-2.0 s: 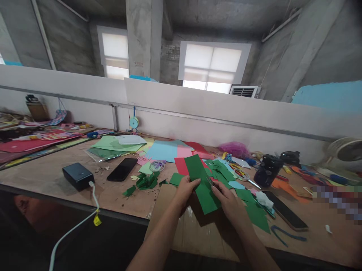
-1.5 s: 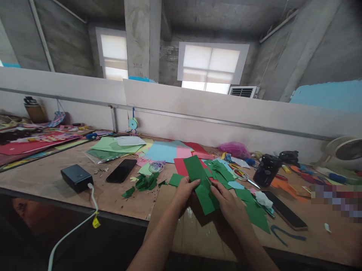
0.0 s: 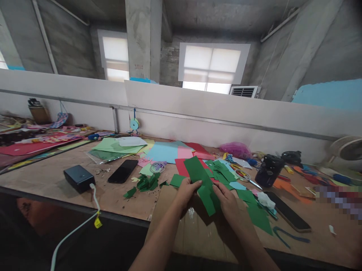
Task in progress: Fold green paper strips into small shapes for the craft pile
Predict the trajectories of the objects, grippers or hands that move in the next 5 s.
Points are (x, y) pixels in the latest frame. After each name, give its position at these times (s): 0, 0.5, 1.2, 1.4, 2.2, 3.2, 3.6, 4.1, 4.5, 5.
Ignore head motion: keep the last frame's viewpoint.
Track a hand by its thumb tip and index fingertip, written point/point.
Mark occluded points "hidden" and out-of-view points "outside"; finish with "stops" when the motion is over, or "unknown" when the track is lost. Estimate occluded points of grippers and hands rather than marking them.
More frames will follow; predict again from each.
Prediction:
green paper strip: (201, 186) (202, 186) (203, 186) (203, 185) (204, 186) (198, 178) (199, 178) (197, 173) stops
left hand: (206, 181)/(205, 184) (206, 182)/(206, 183) (206, 182)/(206, 182) (206, 182)/(205, 181) (206, 182)/(205, 180) (198, 175)/(198, 174) (205, 182)/(205, 182) (208, 185)/(205, 190) (210, 185)/(208, 192) (212, 189)/(207, 195)

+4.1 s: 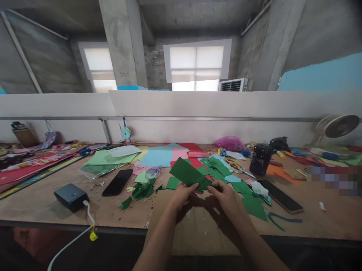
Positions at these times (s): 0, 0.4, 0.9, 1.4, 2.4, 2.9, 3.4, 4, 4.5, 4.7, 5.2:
green paper strip: (189, 174) (192, 175) (192, 174) (189, 174) (189, 174) (189, 173) (191, 174) (197, 175) (192, 171) (206, 180) (213, 184)
left hand: (201, 183)/(199, 189) (202, 183)/(202, 191) (204, 187)/(202, 194) (204, 183)/(201, 189) (202, 186)/(200, 193) (202, 185)/(199, 191) (204, 188)/(200, 189) (202, 187)/(200, 184) (194, 179)/(193, 174) (204, 189)/(204, 186) (205, 188)/(202, 194)
right hand: (209, 186)/(212, 190) (210, 185)/(215, 191) (210, 185)/(215, 190) (210, 184)/(210, 186) (210, 184)/(212, 191) (211, 184)/(213, 193) (206, 191)/(207, 194) (206, 190)/(210, 198) (216, 181)/(214, 187) (206, 190)/(206, 188) (209, 186)/(210, 188)

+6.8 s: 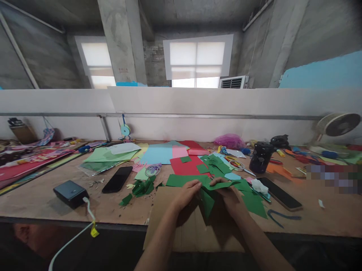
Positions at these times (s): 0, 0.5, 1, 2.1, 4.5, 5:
green paper strip: (210, 188) (207, 187) (208, 177) (215, 181) stops
right hand: (213, 185)/(213, 187) (215, 180)/(212, 176) (208, 185)/(204, 184) unknown

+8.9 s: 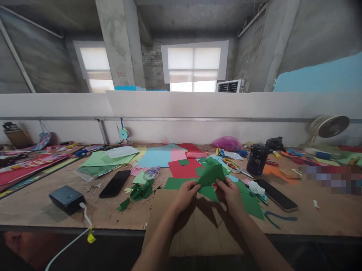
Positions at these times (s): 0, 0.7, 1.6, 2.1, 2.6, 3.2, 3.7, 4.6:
green paper strip: (210, 180) (209, 190) (204, 177) (204, 175) (205, 170) (206, 171) (206, 172) (199, 171)
left hand: (201, 186)/(196, 193) (202, 191)/(200, 197) (199, 183)/(194, 193) (199, 183)/(195, 190) (198, 177)/(194, 185) (194, 176)/(196, 184) (195, 180)/(193, 185) (193, 172)/(192, 174)

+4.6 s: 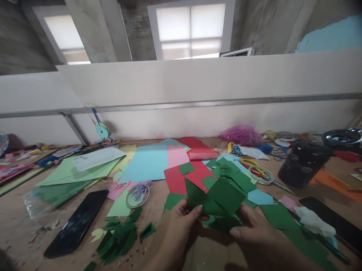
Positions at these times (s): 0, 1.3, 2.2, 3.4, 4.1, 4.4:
green paper strip: (215, 199) (201, 193) (199, 192) (204, 195) (204, 196) (207, 198)
small red-handled scissors: hidden (244, 210) (239, 204) (234, 211) stops
left hand: (205, 206)/(201, 199) (199, 202)/(195, 203) (196, 201)/(193, 201) (199, 204)/(197, 200) (201, 205)/(199, 200) (203, 207)/(203, 201)
right hand: (232, 228)/(218, 202) (261, 218)/(256, 219) (244, 199)/(235, 207) (232, 206)/(230, 225) stops

